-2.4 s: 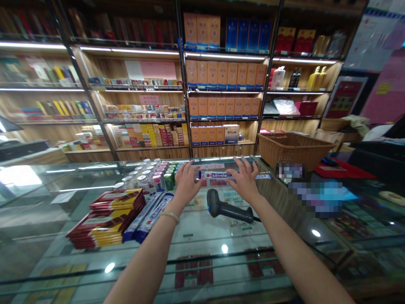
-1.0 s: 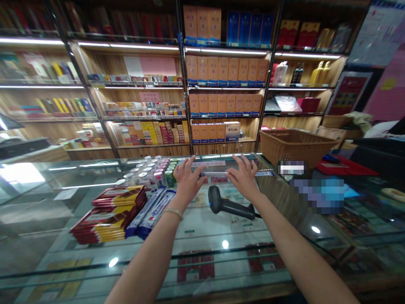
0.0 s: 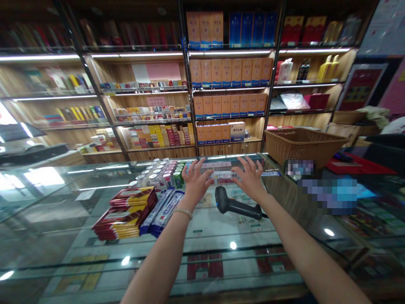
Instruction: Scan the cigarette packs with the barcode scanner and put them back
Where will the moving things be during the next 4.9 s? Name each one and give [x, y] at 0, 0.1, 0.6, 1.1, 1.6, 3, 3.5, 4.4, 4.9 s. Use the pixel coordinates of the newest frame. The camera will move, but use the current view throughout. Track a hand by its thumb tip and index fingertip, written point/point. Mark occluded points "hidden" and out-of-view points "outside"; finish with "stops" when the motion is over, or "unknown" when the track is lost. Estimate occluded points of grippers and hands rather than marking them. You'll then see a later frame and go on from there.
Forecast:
black barcode scanner: [235, 205] [235, 205] [235, 205] [232, 204] [234, 200] [241, 195] [236, 202] [238, 207] [238, 207]
left hand: [212, 179]/[213, 173] [212, 179]/[212, 173] [211, 178]/[212, 173] [210, 178]/[211, 172] [210, 178]/[210, 172] [205, 174]/[205, 168] [205, 173]/[205, 169] [206, 174]/[206, 170] [208, 176]/[208, 170]
right hand: [233, 178]/[232, 172] [233, 177]/[232, 172] [227, 208]/[228, 186] [231, 211]/[230, 198] [233, 205]/[232, 196] [240, 201]/[242, 196] [234, 207]/[235, 199] [233, 175]/[228, 164] [234, 175]/[232, 169]

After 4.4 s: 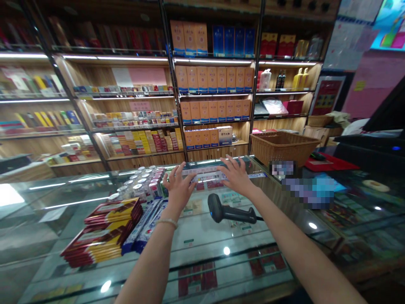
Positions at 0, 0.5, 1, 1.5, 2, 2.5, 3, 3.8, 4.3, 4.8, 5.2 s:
long blue and white pack: [209, 176] [211, 177] [212, 176] [213, 179] [215, 175] [218, 176] [188, 183] [152, 219] [153, 220] [158, 217] [158, 217]
left hand: [196, 181]/[195, 177] [197, 183]/[198, 177] [198, 181]/[199, 181] [201, 183]/[200, 175] [198, 181]/[197, 175] [200, 182]/[198, 175] [173, 198]/[169, 195] [149, 236]/[145, 235] [149, 236]/[146, 226] [152, 229]/[149, 215] [171, 210]/[165, 193]
right hand: [223, 180]/[218, 170] [224, 180]/[221, 174] [224, 176]/[223, 177] [226, 177]/[223, 178] [227, 174]/[228, 173] [230, 172]/[230, 173] [205, 171]/[204, 172] [169, 197]/[169, 196] [169, 201]/[169, 199] [169, 199]/[168, 190] [177, 196]/[173, 177]

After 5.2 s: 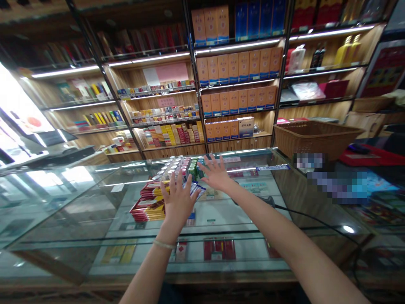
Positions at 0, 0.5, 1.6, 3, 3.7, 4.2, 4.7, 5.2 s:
long blue and white pack: [273, 167] [273, 167] [273, 167] [267, 164] [255, 159] [230, 165] [224, 166] [227, 168]
left hand: [198, 189]/[192, 176] [217, 176]/[212, 164] [263, 158]/[260, 150] [257, 166]/[258, 164] [240, 161]/[242, 161] [216, 168]/[216, 167] [211, 169]/[210, 170] [214, 172]/[213, 169]
right hand: [202, 179]/[198, 163] [228, 168]/[226, 153] [276, 157]/[276, 144] [280, 165]/[278, 162] [269, 158]/[268, 158] [245, 163]/[245, 163] [239, 161]/[239, 164] [241, 165]/[240, 167]

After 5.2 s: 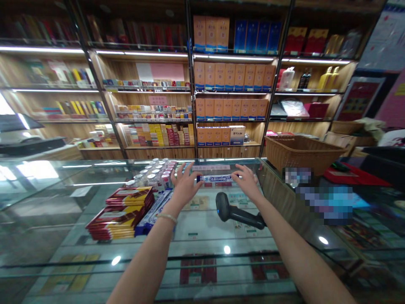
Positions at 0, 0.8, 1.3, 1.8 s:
right hand: [232, 175]/[230, 177] [226, 183]/[225, 173] [227, 181]/[225, 178] [228, 179]/[226, 179]

